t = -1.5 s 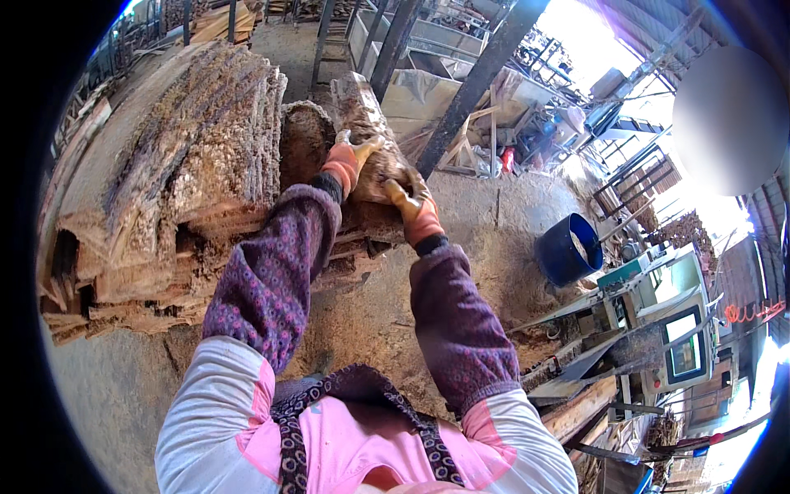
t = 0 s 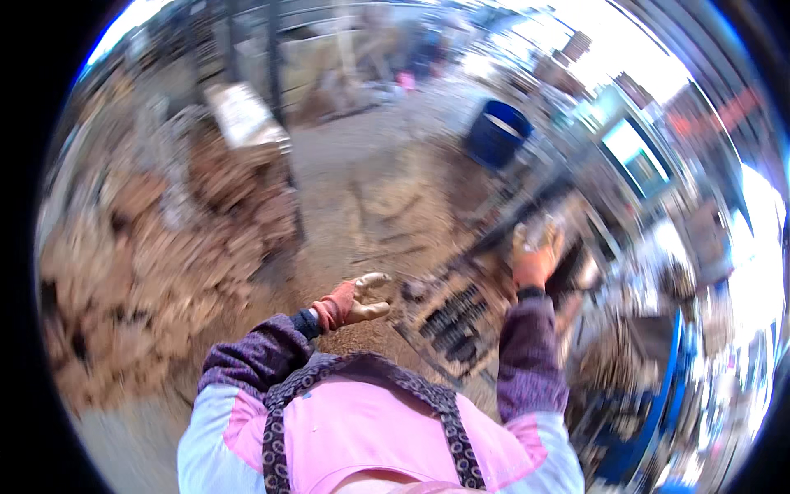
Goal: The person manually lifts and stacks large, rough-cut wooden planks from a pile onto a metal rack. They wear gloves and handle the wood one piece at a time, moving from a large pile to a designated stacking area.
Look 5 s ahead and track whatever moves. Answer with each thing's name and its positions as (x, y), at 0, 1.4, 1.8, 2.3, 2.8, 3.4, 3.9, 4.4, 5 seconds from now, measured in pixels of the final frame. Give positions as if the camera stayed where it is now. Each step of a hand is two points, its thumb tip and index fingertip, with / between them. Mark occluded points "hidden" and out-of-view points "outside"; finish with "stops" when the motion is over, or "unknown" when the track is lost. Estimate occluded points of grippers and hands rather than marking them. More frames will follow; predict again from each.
pale wide wood slab with bark: (547, 228) (504, 207) (548, 231) (554, 232) (554, 232) (554, 232) (554, 232) hidden hidden
dark bark slab with a knot: (244, 120) (244, 120) (244, 120) (244, 120) (191, 101) (259, 171) (398, 252) (531, 239) (475, 149)
narrow bark-edged plank: hidden hidden hidden hidden (254, 122) (319, 208) (429, 252) (544, 267) (554, 219)
orange-brown flat plank: hidden hidden hidden hidden (249, 128) (318, 215) (418, 251) (522, 255) (478, 214)
left hand: (390, 311)/(392, 280) (462, 255)/(473, 226) (493, 295)/(497, 262) (267, 228)/(265, 223) (270, 224)/(277, 223) (276, 212)/(310, 204) (384, 253)/(406, 255) (460, 253)/(479, 263) (403, 230)/(415, 229)
right hand: (516, 231)/(540, 218) (464, 334)/(525, 298) (551, 256)/(563, 245) (305, 184)/(322, 146) (274, 169)/(286, 140) (368, 307)/(367, 267) (434, 256)/(414, 250) (525, 309)/(511, 278) (560, 212)/(574, 211)

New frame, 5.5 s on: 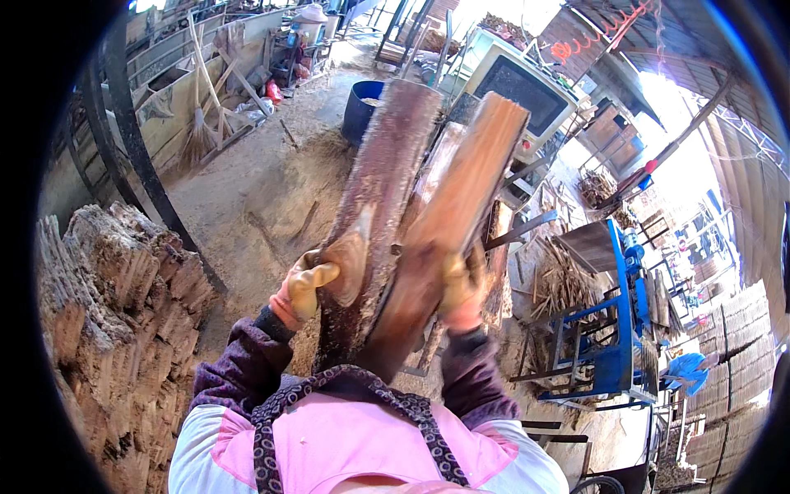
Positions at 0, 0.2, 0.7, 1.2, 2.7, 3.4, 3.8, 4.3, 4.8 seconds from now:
dark bark slab with a knot: (368, 222) (355, 222) (476, 199) (552, 289) hidden hidden hidden hidden hidden
orange-brown flat plank: (447, 228) (462, 199) (463, 208) (465, 218) hidden hidden hidden hidden hidden
wide orange slabs with dark bark edges: hidden hidden hidden hidden hidden (124, 379) (424, 292) (462, 182) (462, 178)
left hand: (332, 269)/(344, 260) (330, 293)/(341, 279) (459, 211)/(469, 203) (418, 328)/(421, 315) unknown
right hand: (451, 252)/(464, 228) (475, 178)/(481, 168) (466, 276)/(472, 244) (544, 317)/(548, 307) unknown

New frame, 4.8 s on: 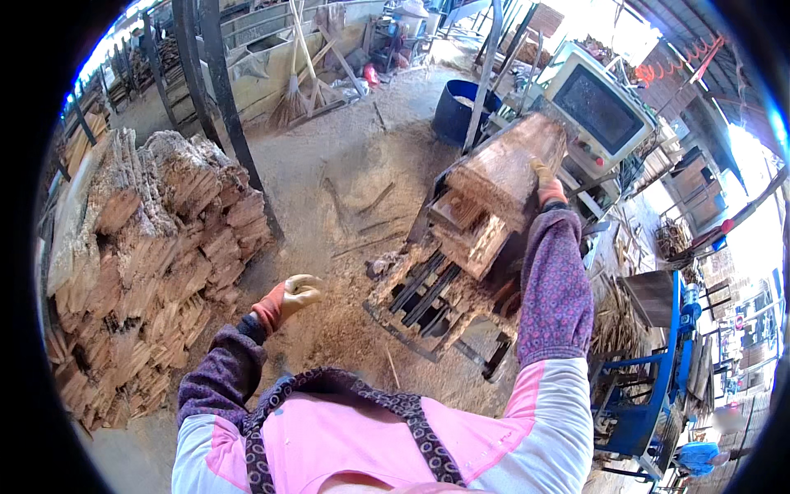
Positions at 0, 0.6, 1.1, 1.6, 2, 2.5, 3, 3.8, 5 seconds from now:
wide orange slabs with dark bark edges: (509, 169) (526, 164) (504, 170) (467, 279) (429, 243) (106, 234) (56, 223) hidden hidden
left hand: (310, 296)/(313, 284) (253, 327)/(254, 322) (247, 322)/(250, 315) (426, 255)/(445, 262) (393, 272)/(397, 256) (66, 222)/(62, 198) (90, 240)/(79, 226) (353, 155)/(355, 160) (371, 70)/(368, 75)
right hand: (536, 160)/(531, 164) (547, 162)/(542, 158) (527, 165)/(524, 166) (505, 321)/(500, 298) (460, 324)/(465, 287) (140, 191)/(138, 191) (191, 228)/(184, 214) (403, 139)/(406, 144) (431, 50)/(433, 54)

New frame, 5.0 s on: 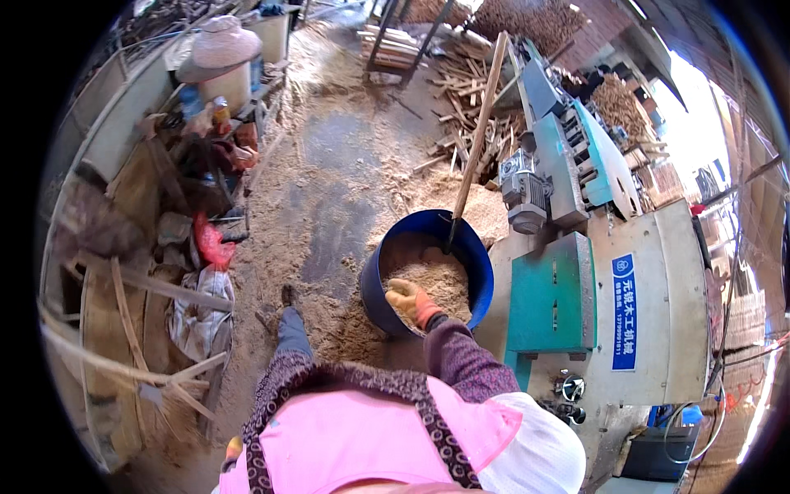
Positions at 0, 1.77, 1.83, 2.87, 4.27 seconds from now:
left hand: (279, 389)/(276, 388) (437, 51)/(433, 54) (441, 49)/(437, 52) (488, 73)/(483, 77) (467, 79)/(463, 84)
right hand: (391, 296)/(392, 285) (471, 90)/(471, 96) (480, 77)/(480, 82) (497, 87)/(504, 93) (501, 90)/(506, 93)

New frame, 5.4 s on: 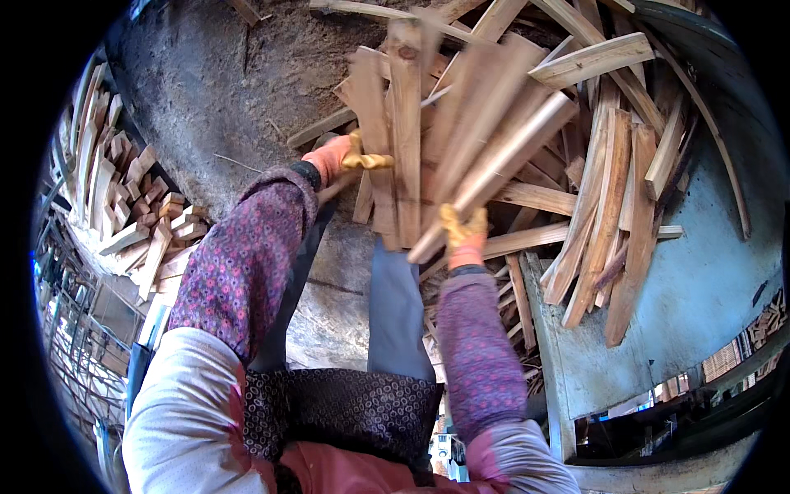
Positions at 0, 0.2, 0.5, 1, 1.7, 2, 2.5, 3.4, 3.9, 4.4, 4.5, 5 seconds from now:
bundle of pale wood strips: (444, 142) (407, 126) (421, 127) (403, 126) (414, 164) (325, 243) (216, 160) (77, 206) hidden hidden hidden hidden
bundle of tan wood strips: hidden hidden hidden hidden hidden hidden hidden hidden hidden (394, 197) (401, 167) (401, 129)
left hand: (373, 163)/(363, 132) (360, 148)/(358, 129) (361, 134)/(369, 119) (353, 149)/(348, 130) (368, 196)/(383, 167) (268, 320)/(290, 244) (151, 191)/(173, 147) (194, 146)/(207, 132) (431, 98)/(421, 44) (371, 253)/(355, 210) (391, 240)/(369, 202) (444, 2)/(426, 17)
right hand: (444, 202)/(463, 199) (385, 207)/(414, 186) (511, 101)/(496, 94) (431, 186)/(432, 178) (382, 228)/(401, 193) (280, 361)/(311, 276) (141, 235)/(181, 155) (338, 224)/(374, 202) (472, 166)/(462, 181) (422, 292)/(422, 276) (497, 247)/(523, 227) (638, 187)/(663, 172)

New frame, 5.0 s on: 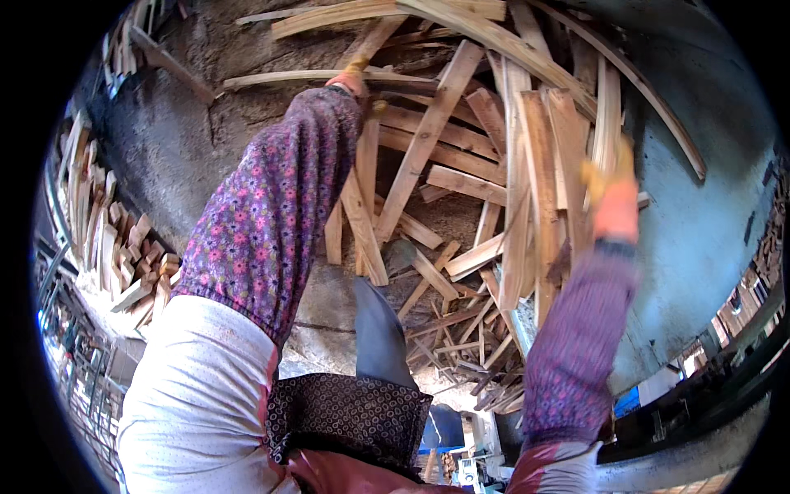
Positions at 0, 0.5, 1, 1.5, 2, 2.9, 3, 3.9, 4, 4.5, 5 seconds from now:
bundle of tan wood strips: (360, 204) (360, 204) (360, 204) (360, 204) (360, 204) (360, 204) (360, 204) (369, 164) (384, 165) (417, 155) (395, 164)
thin pale wood strip: (327, 78) (244, 82) hidden hidden hidden hidden hidden hidden hidden hidden hidden
dark bark strip: (594, 184) (594, 184) (627, 191) (602, 145) (176, 19) hidden hidden hidden hidden hidden hidden
left hand: (367, 51)/(361, 68) (257, 78)/(257, 79) (359, 268)/(364, 241) (376, 252)/(385, 241) (317, 215)/(335, 210) (336, 225)/(355, 224) (333, 224)/(353, 223) (349, 219)/(330, 211) (352, 206)/(329, 195) (386, 189)/(389, 165) (370, 179)/(387, 168)
right hand: (583, 170)/(610, 146) (543, 277)/(595, 254) (552, 215)/(603, 199) (593, 208)/(603, 193) (413, 9)/outside (445, 79)/(497, 75) (434, 69)/(482, 59) (454, 179)/(474, 170) (458, 181)/(468, 184) (460, 191)/(452, 186) (445, 193)/(429, 189)

